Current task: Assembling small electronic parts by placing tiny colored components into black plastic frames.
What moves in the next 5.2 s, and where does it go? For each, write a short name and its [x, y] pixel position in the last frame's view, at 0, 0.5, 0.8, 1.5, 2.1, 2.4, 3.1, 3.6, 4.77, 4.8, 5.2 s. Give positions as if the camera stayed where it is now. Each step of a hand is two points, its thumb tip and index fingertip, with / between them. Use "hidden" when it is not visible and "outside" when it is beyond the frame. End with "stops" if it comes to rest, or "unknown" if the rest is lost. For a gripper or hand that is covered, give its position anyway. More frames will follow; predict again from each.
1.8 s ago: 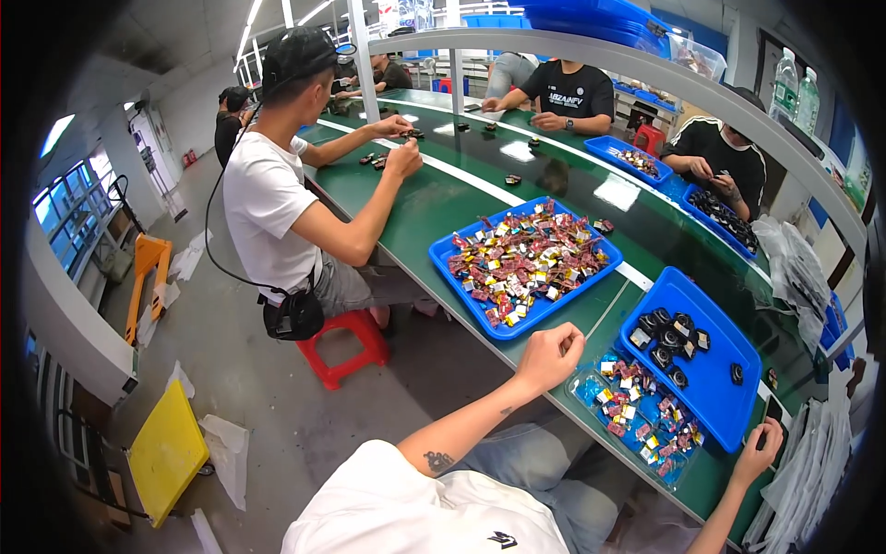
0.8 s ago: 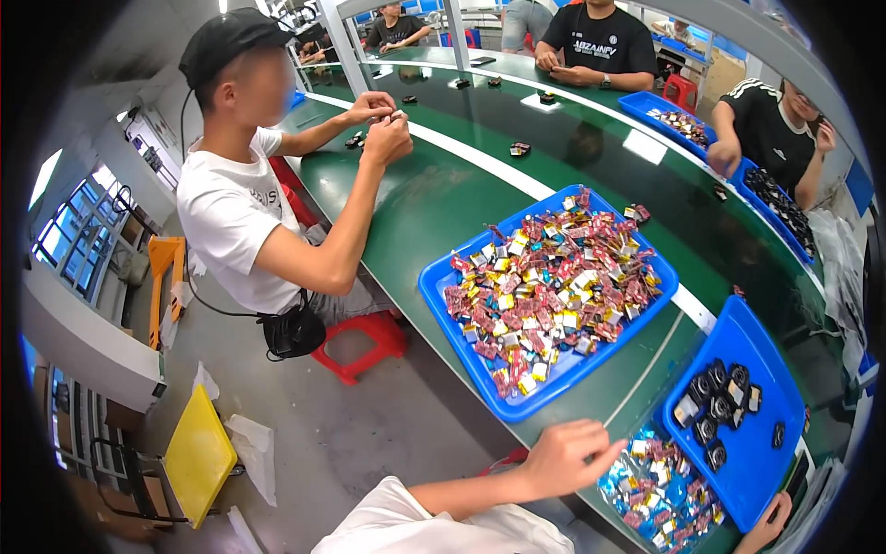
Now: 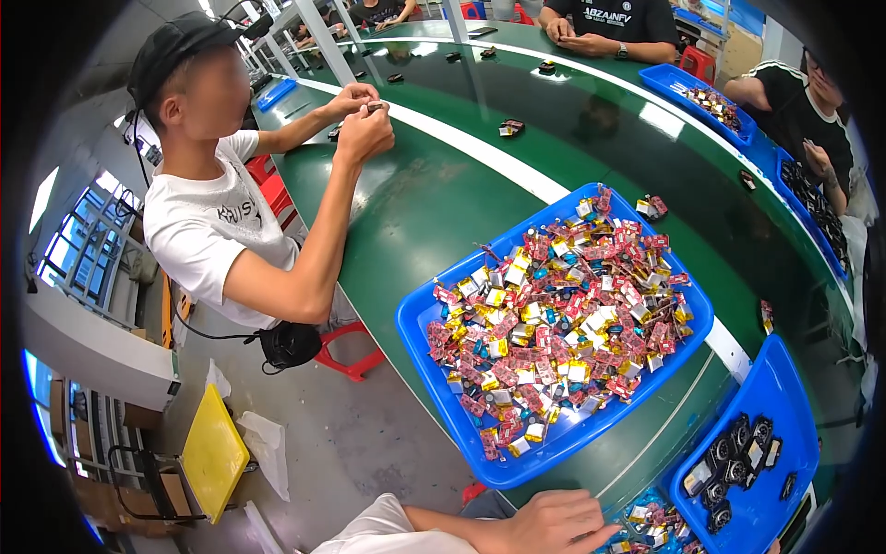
left hand: [609, 528]/[581, 535] [610, 519]/[585, 526] [614, 506]/[593, 512] [608, 456]/[583, 467] [592, 456]/[572, 469] [584, 459]/[570, 466] [608, 494]/[597, 492] [632, 472]/[639, 474] [133, 404]/[130, 380] [143, 408]/[139, 383] [572, 492]/[561, 495]
right hand: [760, 544]/[775, 536] [760, 541]/[774, 535] [760, 538]/[766, 534] [765, 537]/[777, 527] [737, 553]/[754, 542] outside/[758, 539] [756, 548]/[778, 528] [772, 543]/[789, 526] [777, 530]/[790, 516] [776, 530]/[789, 514] [763, 544]/[774, 531]

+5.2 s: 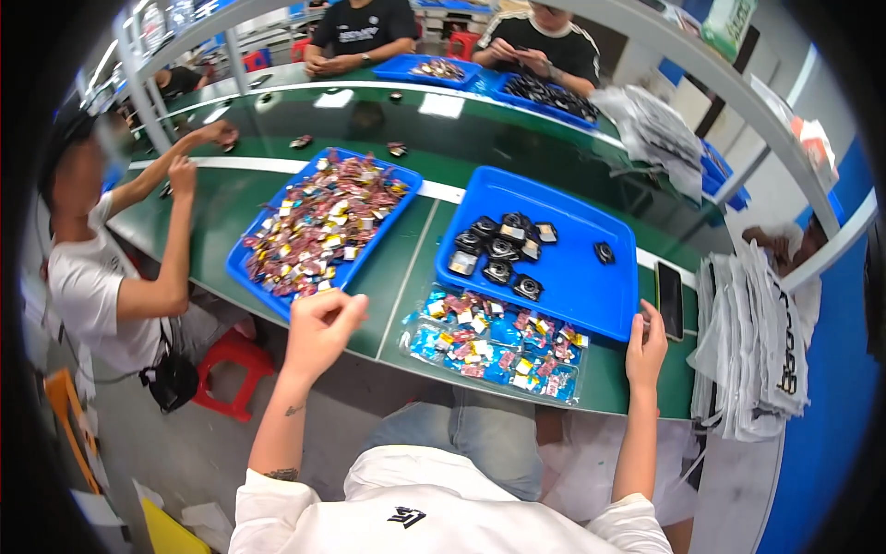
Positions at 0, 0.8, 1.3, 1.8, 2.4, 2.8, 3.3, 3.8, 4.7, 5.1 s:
black plastic watch frame: [512, 233] [512, 233] [512, 233] [512, 233] [512, 233] [512, 233] [512, 233] [512, 233] [502, 271] [494, 272]
red circuit board with battery: hidden [443, 311] [477, 305] [502, 311] [499, 319] [472, 305] [480, 311] [446, 317] [456, 299] [456, 285]
left hand: [358, 305]/[357, 317] [446, 323]/[448, 305] [471, 322]/[468, 305] [491, 315]/[493, 306] [497, 322]/[490, 316] [478, 315]/[472, 304] [478, 318]/[477, 314] [447, 313]/[450, 323] [482, 294]/[480, 292] [480, 278]/[483, 277]
right hand: [639, 316]/[643, 304] [572, 319]/[569, 299] [495, 299]/[493, 296] [513, 300]/[513, 301] [513, 309]/[517, 310] [511, 291]/[499, 281] [502, 305]/[499, 305] [492, 323]/[492, 313] [512, 264]/[502, 245] [503, 272]/[496, 255]

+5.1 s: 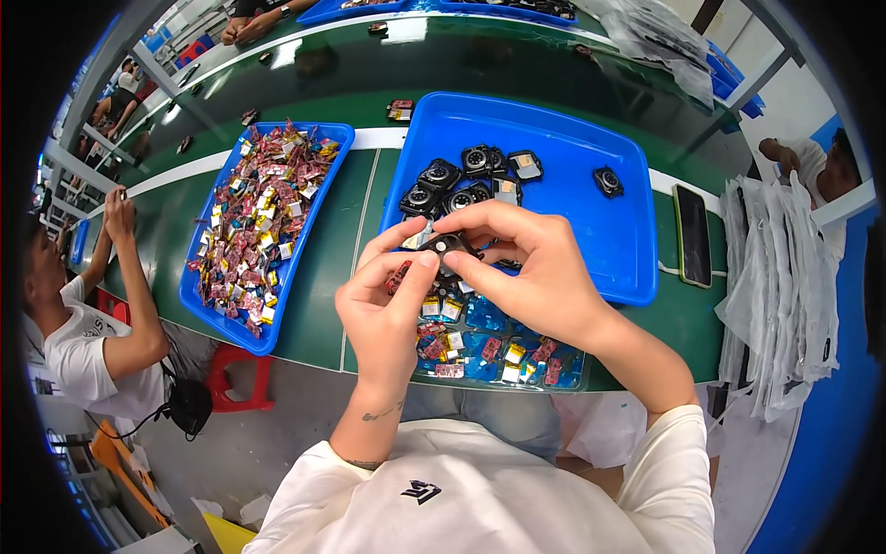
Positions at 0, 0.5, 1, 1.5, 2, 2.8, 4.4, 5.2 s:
black plastic watch frame: [447, 249] [447, 247] [457, 238] [448, 253] [442, 258] [561, 109] [425, 108] [425, 108]
red circuit board with battery: [400, 276] [406, 276] [414, 284] [429, 274] [434, 274] [552, 109] [427, 114] [427, 114]
left hand: [431, 259]/[435, 255] [437, 256]/[441, 253] [432, 266]/[426, 245] [420, 277]/[422, 270] [418, 269]/[412, 269] [433, 302]/[438, 304] [481, 343]/[475, 335] [472, 345]/[484, 328]
right hand: [457, 252]/[443, 227] [456, 252]/[446, 229] [460, 237]/[457, 219] [455, 258]/[453, 243] [446, 274]/[451, 258] [565, 100]/[573, 99] [510, 322]/[507, 319] [502, 341]/[507, 322]

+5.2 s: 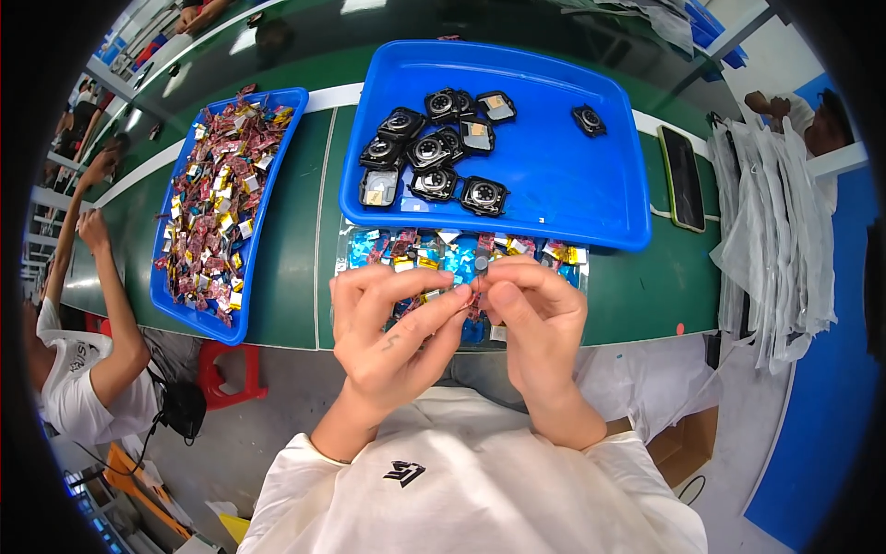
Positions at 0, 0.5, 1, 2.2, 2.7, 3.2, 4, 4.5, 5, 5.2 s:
black plastic watch frame: [485, 195] [485, 195] [485, 195] [496, 163] [556, 249] [481, 299] [474, 301] [484, 295] [493, 306] [480, 308]
red circuit board with battery: [478, 292] [449, 324] [436, 333] [409, 319] [436, 335] [429, 321] [421, 314] [447, 311] [468, 308] [465, 307]
left hand: [452, 306]/[463, 286] [472, 329]/[466, 317] [470, 336]/[471, 327] [436, 323]/[436, 326] [473, 336]/[470, 327] [464, 314]/[463, 306] [455, 302]/[454, 298] [465, 308]/[460, 298] [466, 319]/[460, 312] [463, 321]/[447, 308]
right hand: [485, 299]/[489, 277] [486, 315]/[497, 296] [504, 331]/[499, 330] [519, 190]/[501, 164] [544, 250]/[551, 210] [478, 312]/[470, 271] [477, 309]/[463, 279] [494, 293]/[485, 266] [486, 309]/[489, 285] [483, 318]/[485, 291]

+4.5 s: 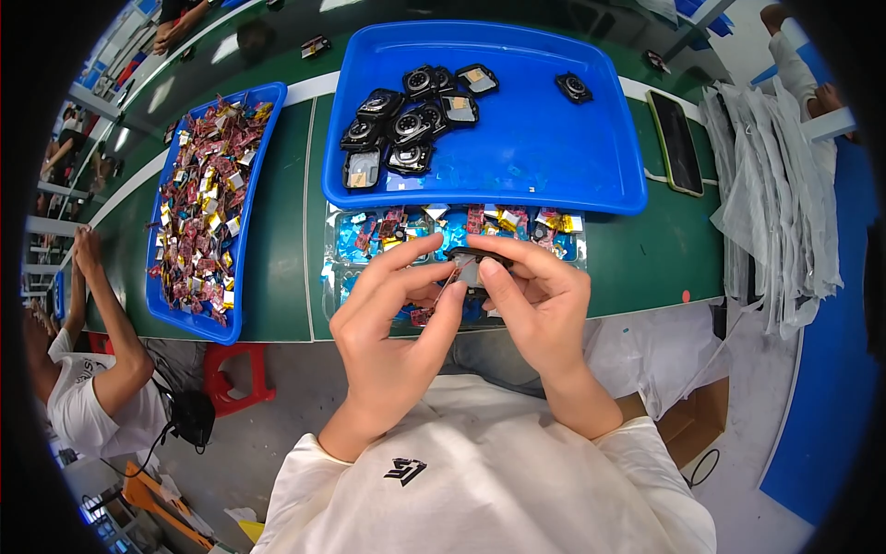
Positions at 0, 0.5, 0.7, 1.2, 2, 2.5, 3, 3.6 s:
black plastic watch frame: [475, 267] [486, 278] [473, 282] [493, 318] outside [463, 18] outside outside
red circuit board with battery: [439, 288] [462, 283] [459, 283] [471, 328] outside [454, 20] outside outside
red circuit board with battery: hidden hidden hidden hidden hidden hidden [356, 255] [403, 219]
left hand: [456, 282]/[449, 273] [458, 294]/[451, 287] [456, 297]/[437, 285] [472, 308]/[458, 304] [416, 278]/[401, 228] [431, 266]/[419, 221] [362, 241]/[352, 249] [395, 236]/[389, 223]
right hand: [485, 265]/[474, 237] [478, 283]/[479, 256] [475, 292]/[476, 263] [507, 306]/[483, 290] outside [476, 0]/[483, 16] [461, 3]/[446, 9] [430, 229]/[416, 210]

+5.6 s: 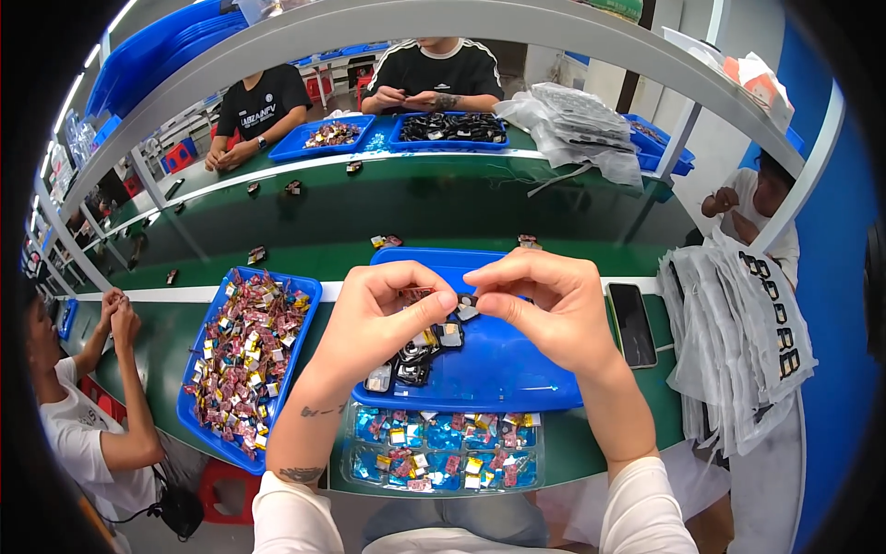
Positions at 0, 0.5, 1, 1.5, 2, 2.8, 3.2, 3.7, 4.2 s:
black plastic watch frame: [450, 335] [450, 335] [451, 334] [463, 278] [459, 280] [489, 276] [484, 275] [545, 212] [596, 243]
red circuit board with battery: [422, 295] [389, 314] [382, 285] [401, 291] [406, 294] [469, 287] [470, 277] [541, 213] [595, 245]
left hand: [451, 299]/[451, 303] [407, 307]/[403, 314] [413, 279]/[411, 290] [439, 279]/[441, 286] [444, 279]/[446, 279] [454, 293]/[453, 286] [456, 272]/[453, 270] [382, 230]/[393, 218] [373, 217]/[381, 208]
right hand: [483, 301]/[473, 280] [468, 352]/[469, 349] [462, 347]/[453, 317] [460, 285]/[449, 255] [456, 287]/[443, 257] [479, 273]/[476, 254] [480, 278]/[477, 256] [551, 208]/[548, 199] [600, 237]/[604, 235]

